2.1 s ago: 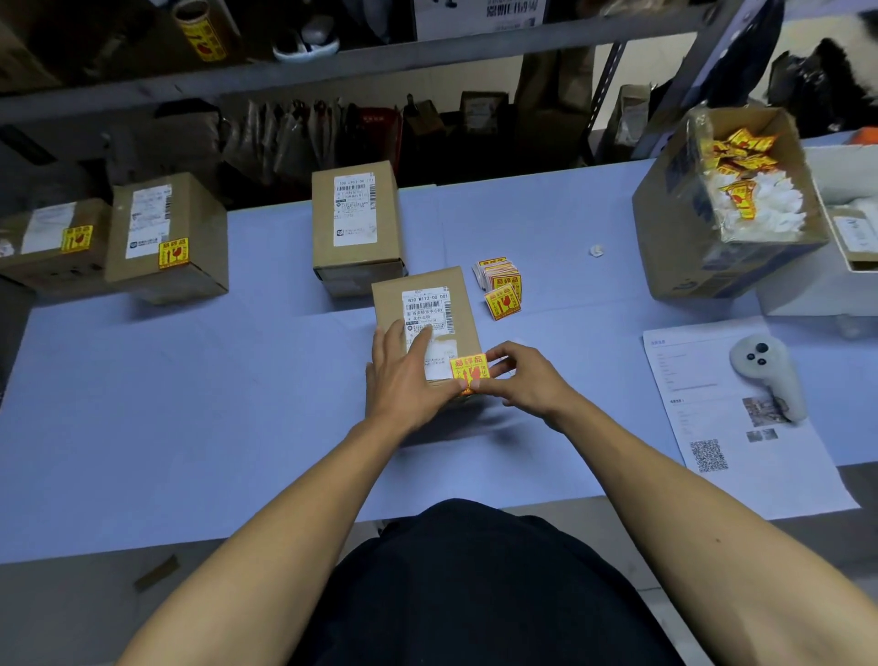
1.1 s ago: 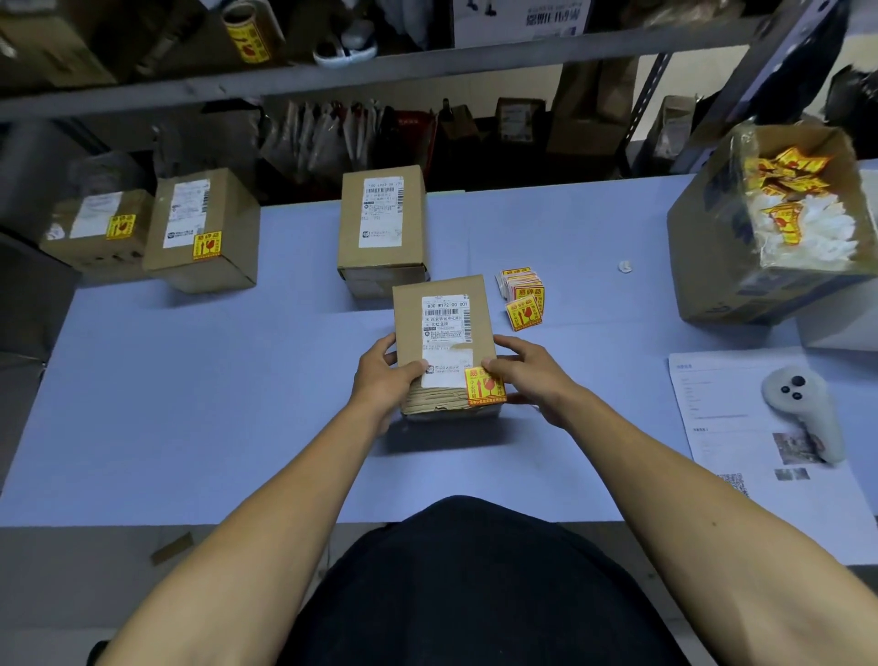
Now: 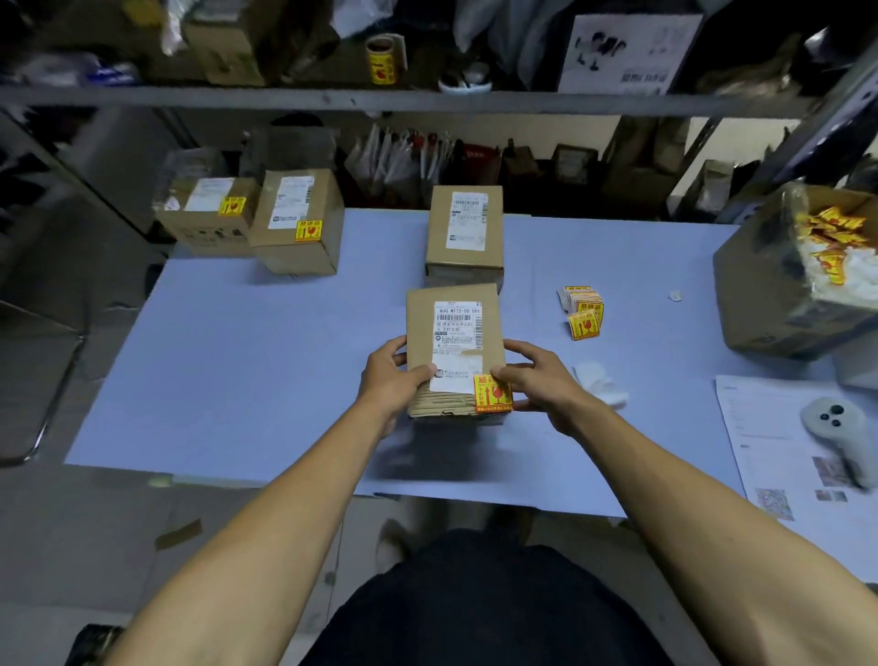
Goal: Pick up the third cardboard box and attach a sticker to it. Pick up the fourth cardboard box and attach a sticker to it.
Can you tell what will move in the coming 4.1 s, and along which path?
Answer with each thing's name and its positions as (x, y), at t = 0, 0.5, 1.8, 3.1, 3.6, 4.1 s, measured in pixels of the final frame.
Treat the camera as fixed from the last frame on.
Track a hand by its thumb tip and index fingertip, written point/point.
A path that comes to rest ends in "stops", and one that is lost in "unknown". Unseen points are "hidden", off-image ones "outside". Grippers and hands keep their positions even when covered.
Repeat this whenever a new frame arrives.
cardboard box with white shipping label: (456, 353) (376, 341) (383, 234) (373, 215) stops
yellow and red fragile sticker: (492, 393) (403, 382) (402, 255) (393, 226) stops
left hand: (434, 367)/(414, 338) (322, 358)/(307, 326) (351, 218)/(342, 201) (377, 225)/(380, 196) (419, 248)/(418, 221) (451, 241)/(432, 222)
right hand: (495, 371)/(499, 343) (382, 362)/(394, 331) (389, 220)/(401, 205) (417, 231)/(428, 207) (465, 263)/(480, 236) (491, 238)/(507, 232)

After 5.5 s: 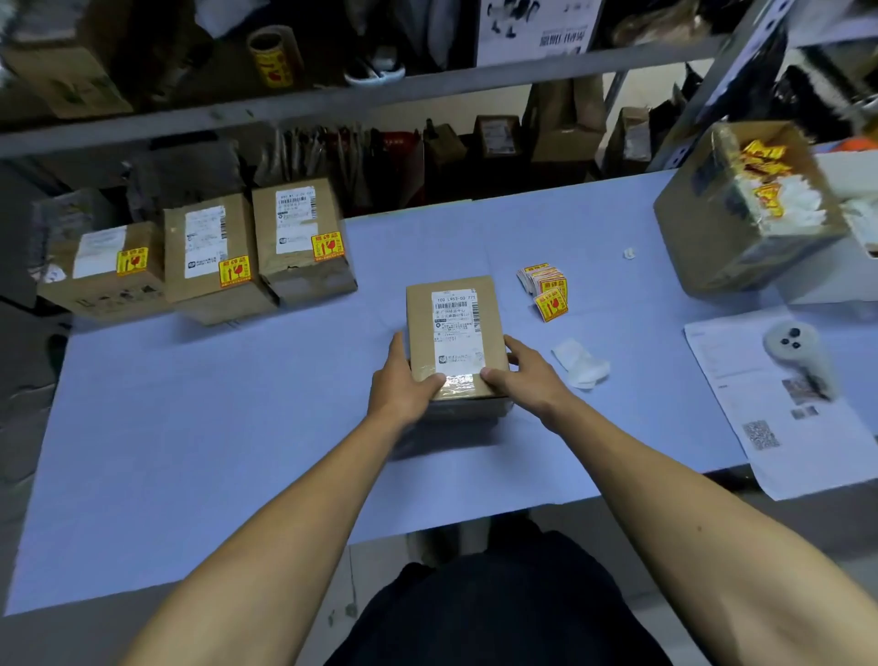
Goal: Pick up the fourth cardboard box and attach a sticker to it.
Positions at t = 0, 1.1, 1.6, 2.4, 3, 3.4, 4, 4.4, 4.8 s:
cardboard box with white shipping label: (457, 346) (480, 329) stops
yellow and red fragile sticker: (551, 303) (549, 306) (546, 309) (557, 312) (564, 313) (533, 297) (494, 310) (482, 307) (483, 307)
left hand: (443, 374)/(406, 332) (516, 340)/(498, 286) (517, 340)/(497, 286) (508, 340)/(493, 299) (510, 336)/(496, 297) (523, 301)/(505, 285) (487, 303)/(484, 298) (476, 294)/(474, 292) (480, 295)/(479, 291)
right hand: (484, 368)/(489, 338) (569, 309)/(572, 303) (561, 299)/(567, 302) (569, 306)/(573, 310) (582, 308)/(584, 313) (551, 295)/(563, 299) (528, 292)/(520, 299) (514, 298)/(507, 307) (513, 298)/(508, 305)

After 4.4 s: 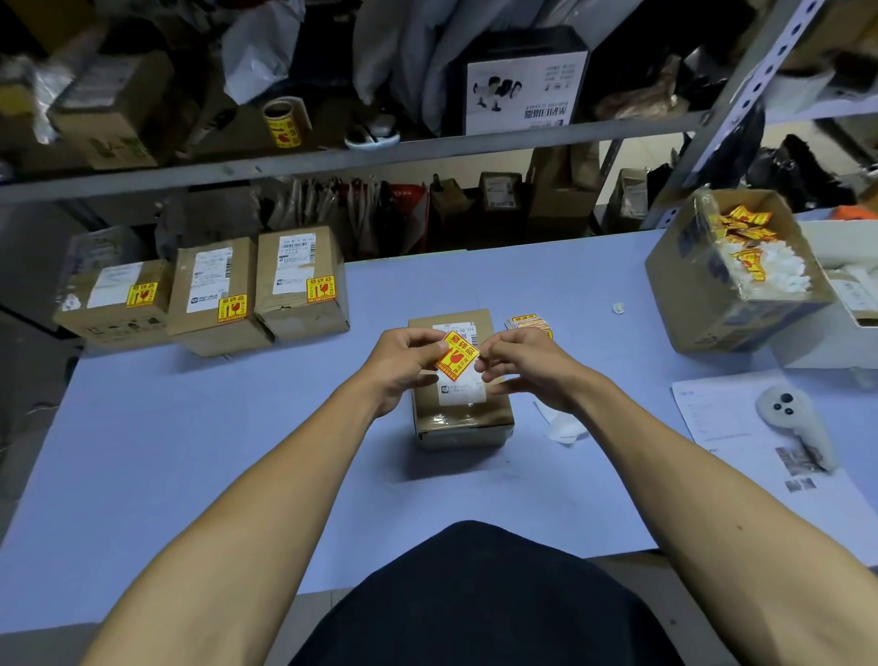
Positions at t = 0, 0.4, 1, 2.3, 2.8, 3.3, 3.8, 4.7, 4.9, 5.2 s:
yellow and red fragile sticker: (457, 356) (458, 355) (478, 348) (474, 349) (473, 350) (473, 352) (472, 354) (480, 355) (486, 357) (483, 351)
white sticker backing paper: hidden hidden hidden hidden hidden hidden hidden (495, 361) (505, 361) (529, 355)
left hand: (447, 344)/(448, 340) (451, 345)/(452, 340) (473, 344)/(478, 338) (472, 347)/(477, 341) (472, 345)/(479, 339) (471, 344)/(477, 339) (472, 338)/(474, 345) (459, 347)/(468, 356) stops
right hand: (483, 350)/(476, 357) (481, 350)/(476, 356) (488, 343)/(481, 352) (482, 342)/(475, 346) (478, 339)/(472, 346) (478, 339)/(473, 346) (475, 338)/(472, 348) (509, 354)/(503, 362) (518, 357)/(511, 366) (552, 362)/(545, 370)

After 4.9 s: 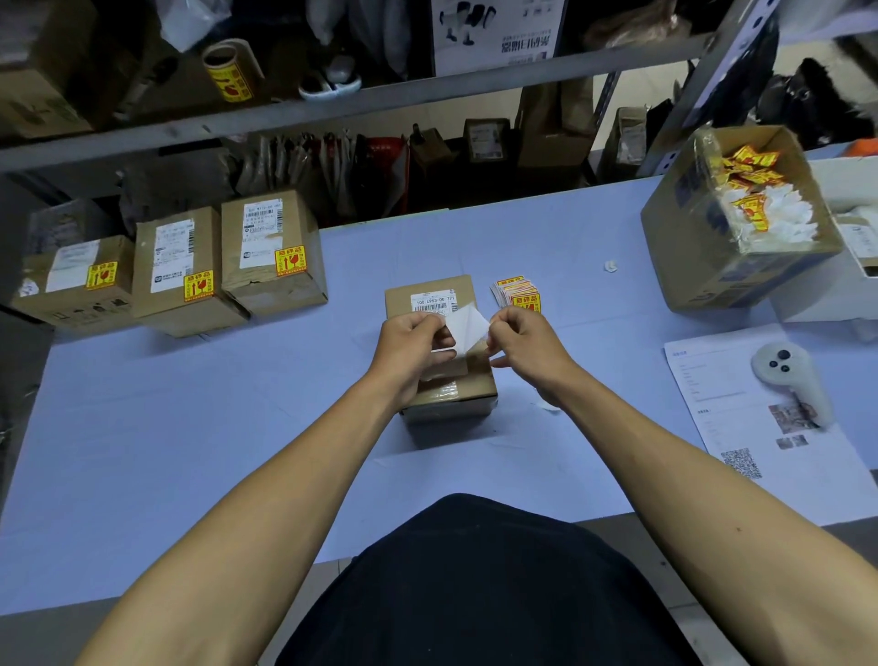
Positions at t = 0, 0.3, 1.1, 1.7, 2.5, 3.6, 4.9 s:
yellow and red fragile sticker: (464, 330) (460, 323) (470, 330) (443, 357) (448, 362) (477, 377) (476, 378)
white sticker backing paper: (480, 335) (503, 328) (535, 378) (559, 381) stops
left hand: (438, 322)/(453, 330) (434, 324)/(450, 326) (442, 329)/(457, 330) (426, 351)/(443, 347) (433, 360)/(432, 355) (459, 368)/(460, 373) (460, 362)/(412, 319)
right hand: (498, 327)/(490, 338) (535, 331)/(528, 339) (543, 358)/(547, 360) (441, 352)/(449, 350) (463, 359)/(465, 358) (486, 381)/(503, 371) (481, 348)/(489, 359)

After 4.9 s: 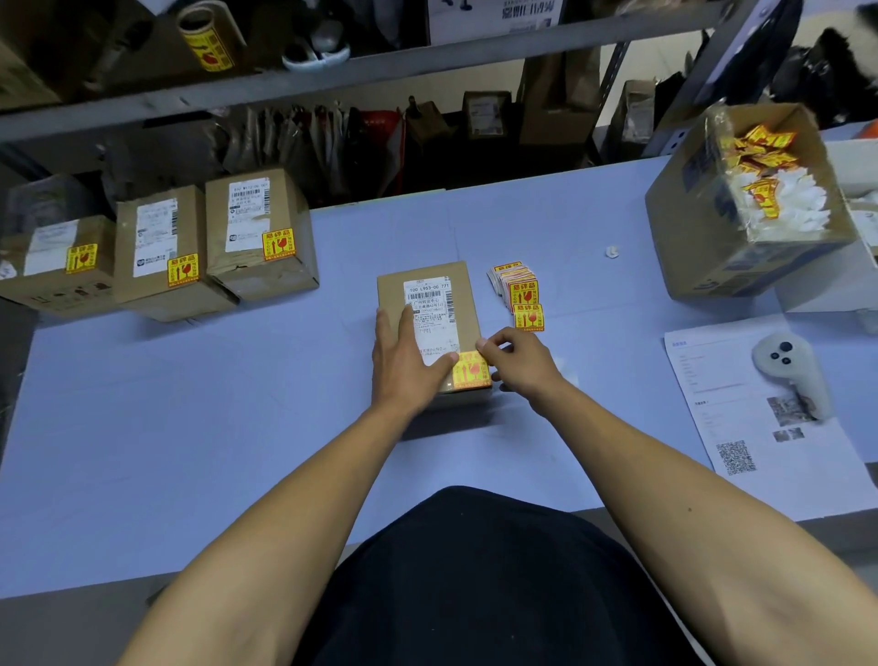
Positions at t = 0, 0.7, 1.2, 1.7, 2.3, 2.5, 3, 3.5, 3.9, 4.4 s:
cardboard box with white shipping label: (432, 332) (432, 335) (434, 336) (433, 338) (435, 340) (432, 338) (375, 282) (362, 233) (375, 210) (366, 210)
yellow and red fragile sticker: (471, 369) (469, 375) (469, 374) (469, 376) (470, 379) (466, 378) (406, 322) (389, 256) (400, 220) (394, 224)
left hand: (454, 353)/(405, 307) (456, 384)/(404, 318) (455, 374)/(398, 324) (452, 382)/(403, 331) (425, 376)/(395, 345) (421, 373)/(392, 342) (352, 317)/(328, 286) (341, 253)/(323, 234) (360, 217)/(341, 204) (352, 224)/(339, 210)
right hand: (475, 339)/(484, 350) (465, 389)/(483, 349) (486, 356)/(482, 351) (474, 364)/(487, 344) (471, 381)/(480, 349) (466, 380)/(473, 347) (406, 322)/(410, 290) (388, 252)/(399, 229) (397, 214)/(401, 200) (391, 219)/(400, 199)

